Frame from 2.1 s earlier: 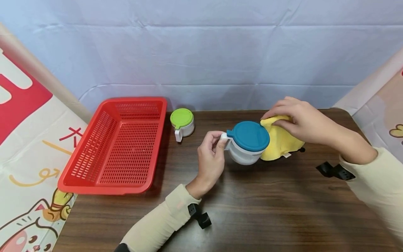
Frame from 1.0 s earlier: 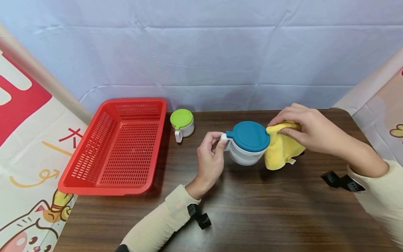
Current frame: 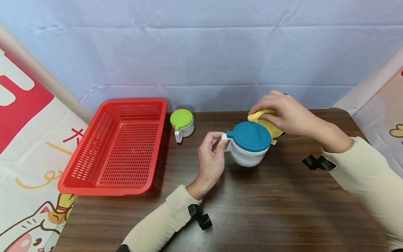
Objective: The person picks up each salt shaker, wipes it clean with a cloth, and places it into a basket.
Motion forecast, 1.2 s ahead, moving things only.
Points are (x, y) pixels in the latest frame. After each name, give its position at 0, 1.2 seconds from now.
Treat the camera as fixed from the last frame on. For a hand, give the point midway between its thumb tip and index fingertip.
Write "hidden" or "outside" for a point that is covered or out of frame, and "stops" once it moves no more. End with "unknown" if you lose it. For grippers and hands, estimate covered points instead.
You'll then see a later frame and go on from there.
yellow cloth: (268, 124) (260, 99)
right hand: (259, 117) (236, 123)

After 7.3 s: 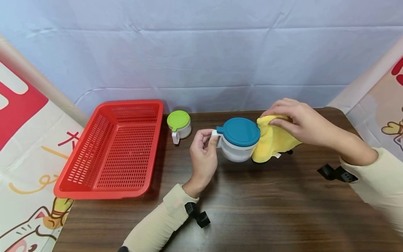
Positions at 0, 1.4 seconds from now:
yellow cloth: (274, 139) (288, 143)
right hand: (270, 122) (254, 126)

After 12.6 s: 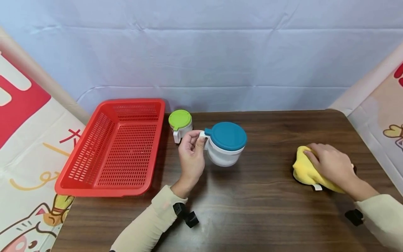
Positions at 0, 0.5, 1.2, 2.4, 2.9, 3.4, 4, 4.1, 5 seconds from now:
salt shaker with blue lid: (226, 143) (221, 143) (203, 140) (151, 92) (140, 90) (138, 99) (141, 109) (141, 110) (145, 120)
left hand: (209, 134) (203, 134) (185, 126) (134, 78) (124, 79) (126, 88) (132, 98) (132, 100) (137, 113)
right hand: (311, 150) (316, 158) stops

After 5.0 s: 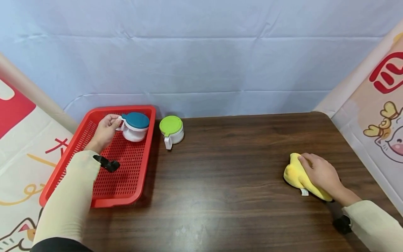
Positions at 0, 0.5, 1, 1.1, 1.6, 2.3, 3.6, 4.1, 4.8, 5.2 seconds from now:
left hand: (126, 119) (123, 122) (121, 126) (122, 127) (126, 129) (127, 127) (123, 119) (123, 115) (132, 116) (143, 116)

